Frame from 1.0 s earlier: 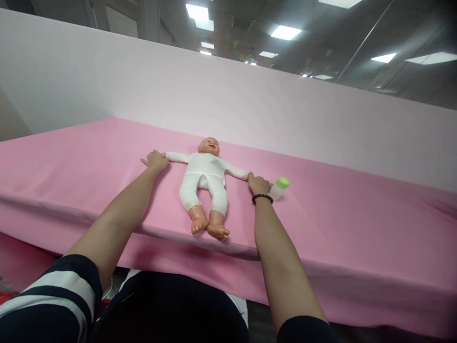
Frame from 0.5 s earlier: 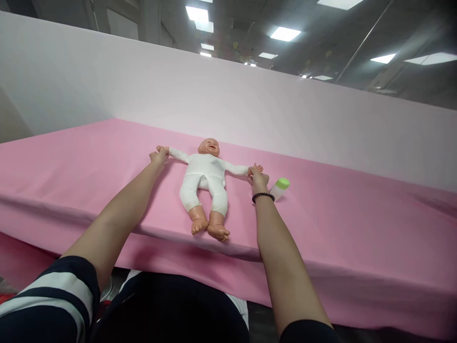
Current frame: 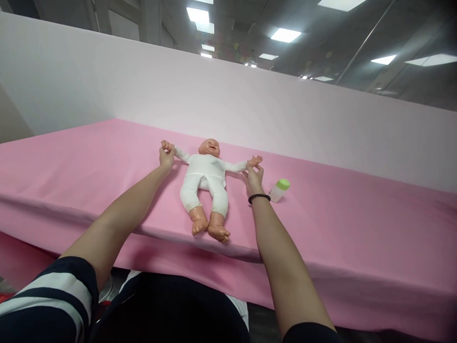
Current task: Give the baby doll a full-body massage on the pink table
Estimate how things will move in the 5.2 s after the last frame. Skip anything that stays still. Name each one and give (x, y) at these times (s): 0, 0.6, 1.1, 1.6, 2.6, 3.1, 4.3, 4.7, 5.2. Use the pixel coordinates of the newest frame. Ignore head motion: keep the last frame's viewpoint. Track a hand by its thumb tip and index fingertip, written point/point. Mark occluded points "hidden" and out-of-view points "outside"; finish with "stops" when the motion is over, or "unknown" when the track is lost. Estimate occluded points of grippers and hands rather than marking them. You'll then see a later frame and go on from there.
right hand: (247, 163)/(252, 161) (221, 171)/(220, 163) (247, 160)/(249, 157) (249, 165)/(251, 164) (248, 162)/(252, 161) (244, 165)/(249, 161) (248, 166)/(248, 167) (223, 172)/(221, 164) (243, 161)/(246, 158)

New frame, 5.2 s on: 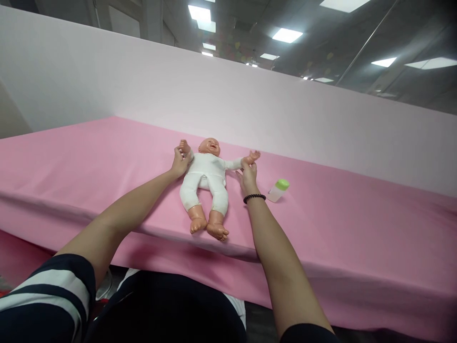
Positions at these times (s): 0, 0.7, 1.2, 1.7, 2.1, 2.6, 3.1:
left hand: (190, 152)/(184, 146) (195, 164)/(201, 156) (187, 150)/(183, 144) (177, 148)/(174, 147) (197, 163)/(199, 156) (176, 148)/(174, 147) (192, 156)/(190, 150)
right hand: (242, 161)/(246, 158) (227, 165)/(231, 158) (237, 159)/(243, 156) (247, 164)/(251, 163) (220, 170)/(219, 163) (246, 163)/(247, 162) (233, 162)/(238, 157)

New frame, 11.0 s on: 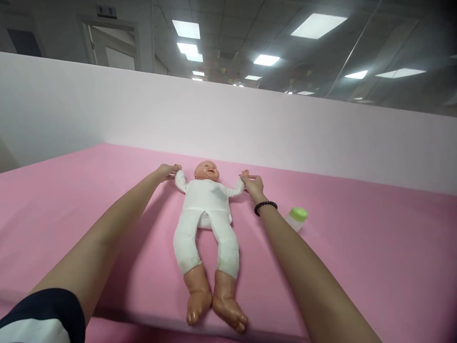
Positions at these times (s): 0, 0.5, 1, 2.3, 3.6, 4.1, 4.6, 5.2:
baby doll in white outfit: (206, 207) (206, 213) (208, 207) (208, 216) (207, 205) (206, 217) (206, 216) (207, 208)
left hand: (183, 171)/(177, 169) (186, 176)/(182, 173) (176, 203)/(180, 208) (180, 178)/(183, 176) (186, 178)/(185, 171) (193, 172)/(187, 173) (192, 168)/(190, 172) (179, 202)/(184, 210)

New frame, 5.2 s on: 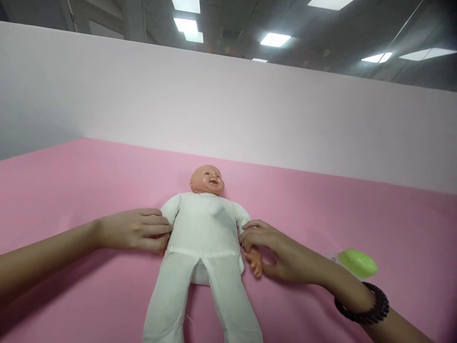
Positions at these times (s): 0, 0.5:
left hand: (160, 237)/(168, 250) (181, 176)/(176, 176)
right hand: (255, 263)/(249, 259) (243, 183)/(243, 190)

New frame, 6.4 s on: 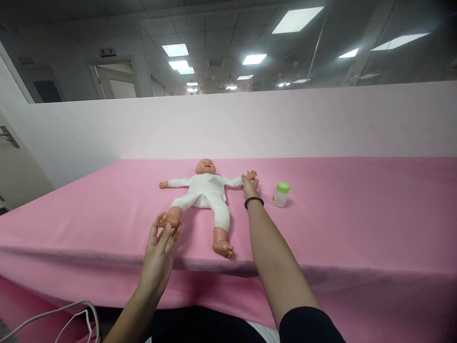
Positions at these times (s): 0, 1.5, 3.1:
left hand: (170, 221)/(165, 215) (185, 220)/(183, 219) (185, 232)/(181, 228)

